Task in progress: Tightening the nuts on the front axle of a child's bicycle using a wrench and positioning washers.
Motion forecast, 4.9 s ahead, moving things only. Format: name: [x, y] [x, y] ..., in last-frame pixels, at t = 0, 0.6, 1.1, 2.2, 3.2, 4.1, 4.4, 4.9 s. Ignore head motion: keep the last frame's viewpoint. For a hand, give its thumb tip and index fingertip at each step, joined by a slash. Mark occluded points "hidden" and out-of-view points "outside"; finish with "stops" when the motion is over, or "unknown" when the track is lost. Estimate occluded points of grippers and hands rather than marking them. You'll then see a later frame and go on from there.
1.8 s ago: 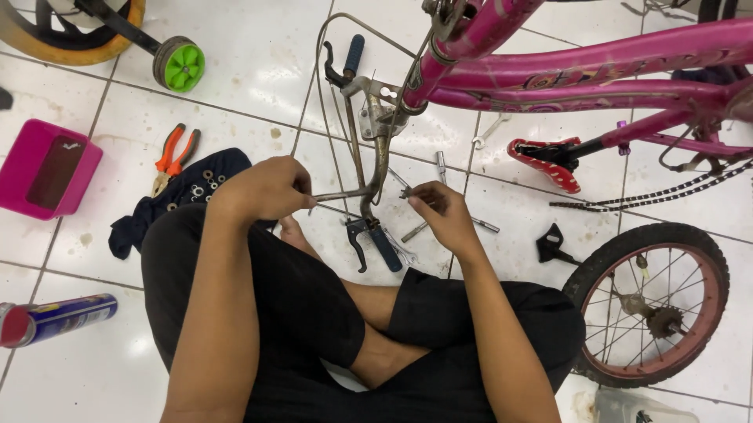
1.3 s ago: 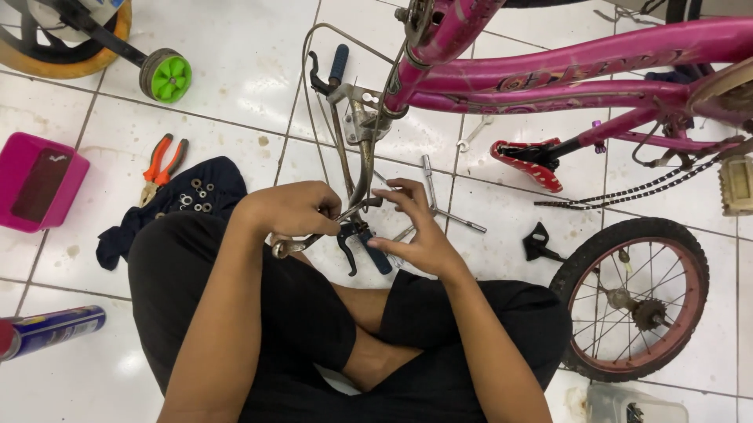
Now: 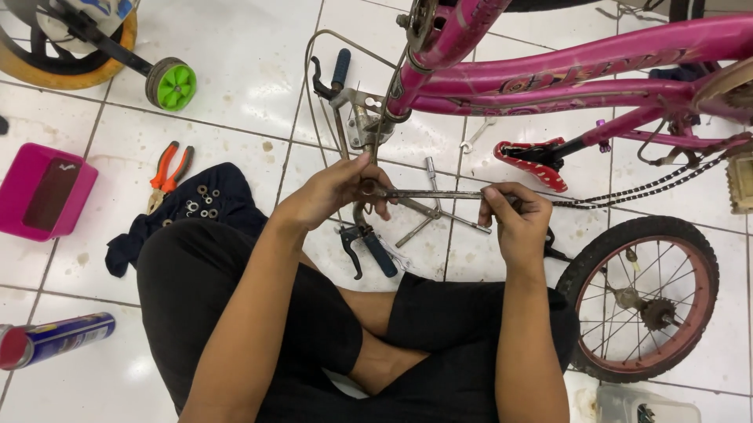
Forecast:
long metal double-ended ring wrench: [441, 194] [426, 191] [402, 197] [439, 200] [441, 201] [422, 189] [673, 53] outside
left hand: [365, 149]/[388, 190] [356, 165]/[370, 173] [328, 160]/[347, 179] [378, 198]/[384, 194] [378, 206]/[382, 176] [374, 147]/[383, 121] [481, 63]/outside [483, 46]/outside
right hand: [489, 189]/[486, 192] [468, 217]/[478, 207] [445, 224]/[459, 214] [488, 214]/[501, 209] [500, 195]/[514, 212] [439, 212]/[435, 201] [662, 115]/[687, 55] outside

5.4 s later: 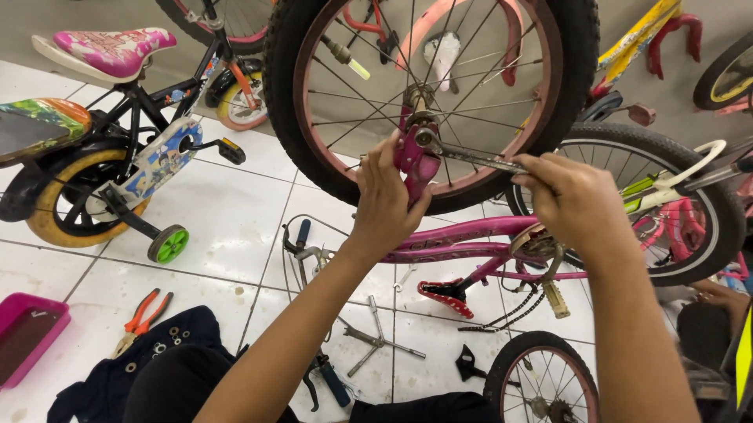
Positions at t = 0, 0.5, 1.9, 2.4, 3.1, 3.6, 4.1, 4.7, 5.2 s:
long metal double-ended ring wrench: [508, 167] [428, 208] [502, 170] [514, 156] [515, 142] [474, 190] [436, 202] [500, 178] [511, 157]
left hand: [429, 185]/[398, 133] [415, 212]/[407, 153] [406, 208]/[402, 170] [403, 204]/[401, 162] [403, 200]/[405, 168] [409, 203]/[405, 175] [415, 205]/[409, 181] [412, 203]/[409, 179] [410, 205]/[409, 173]
right hand: [526, 177]/[517, 161] [418, 223]/[411, 244] [509, 178]/[543, 193] [528, 164]/[546, 166] [520, 148]/[546, 152] [465, 199]/[484, 220] [430, 210]/[425, 240] [494, 186]/[529, 204] [503, 164]/[554, 184]

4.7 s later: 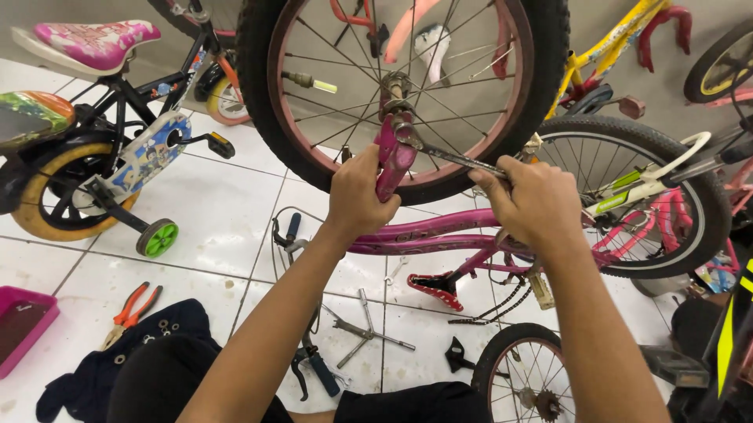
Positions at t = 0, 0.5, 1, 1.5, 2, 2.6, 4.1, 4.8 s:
long metal double-ended ring wrench: [480, 167] [491, 146] [490, 153] [448, 182] [438, 186] [496, 155] [494, 142] [478, 171]
right hand: [473, 175]/[509, 194] [483, 152]/[533, 172] [475, 158]/[501, 165] [441, 190]/[459, 219] [432, 194]/[446, 229] [485, 159]/[534, 177] [482, 144]/[533, 152] [514, 159]/[498, 190]

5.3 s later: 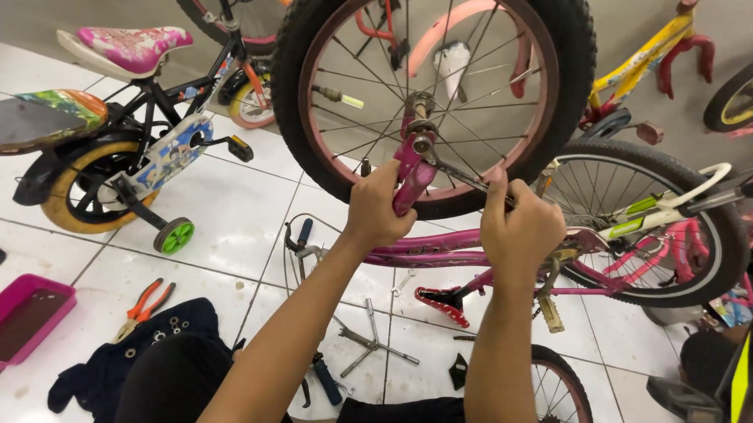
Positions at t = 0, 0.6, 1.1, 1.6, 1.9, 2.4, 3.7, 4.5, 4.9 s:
long metal double-ended ring wrench: [485, 187] [485, 190] [548, 170] [527, 134] [537, 130] [531, 130] [517, 157] stops
right hand: [498, 174]/[504, 210] [467, 184]/[500, 218] [506, 163]/[564, 177] [478, 141]/[526, 132] [481, 137]/[534, 120] [484, 140]/[526, 121] [481, 157]/[530, 152] [468, 152]/[521, 151] [466, 160]/[544, 171]

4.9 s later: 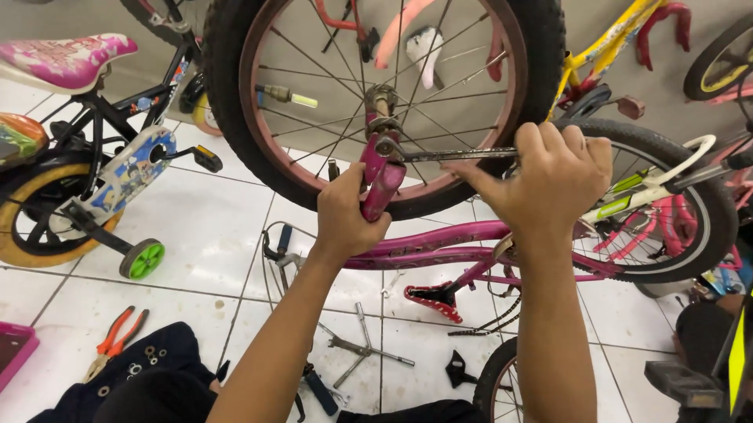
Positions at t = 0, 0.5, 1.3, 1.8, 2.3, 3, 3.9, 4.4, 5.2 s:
long metal double-ended ring wrench: [492, 154] [499, 159] [506, 160] [497, 182] [487, 180] [482, 170] [506, 156] [501, 155] [508, 132]
left hand: [381, 210]/[378, 176] [382, 207]/[380, 176] [378, 212]/[376, 172] [379, 212]/[376, 177] [385, 214]/[380, 186] [385, 214]/[377, 181] [380, 211]/[371, 172] [381, 213]/[375, 175] [380, 158]/[379, 200]
right hand: [437, 157]/[521, 163] [436, 168]/[529, 181] [544, 144]/[545, 176] [542, 177]/[531, 202] [527, 168]/[520, 203] [446, 168]/[500, 191] [474, 156]/[512, 149] [447, 154]/[500, 141] [454, 152]/[517, 131]

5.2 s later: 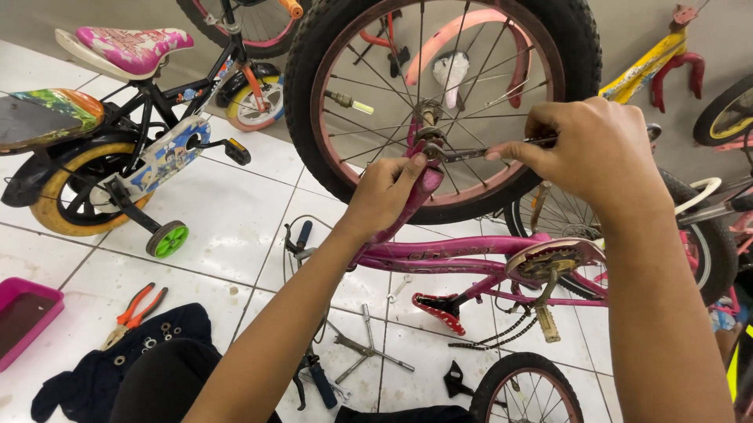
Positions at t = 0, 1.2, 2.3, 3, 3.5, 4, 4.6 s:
long metal double-ended ring wrench: [539, 143] [552, 140] [553, 140] [545, 141] [576, 142] [431, 291] [367, 329]
left hand: [423, 158]/[416, 196] [436, 199]/[422, 180] [436, 196]/[418, 183] [446, 192]/[406, 191] [445, 192]/[416, 187] [399, 266]/[397, 252] [361, 313]/[361, 319]
right hand: [489, 157]/[546, 144] [501, 152]/[595, 142] [679, 117]/[668, 158] [568, 115]/[516, 157] [576, 108]/[543, 162] [429, 294]/[424, 303] [377, 341]/[377, 342]

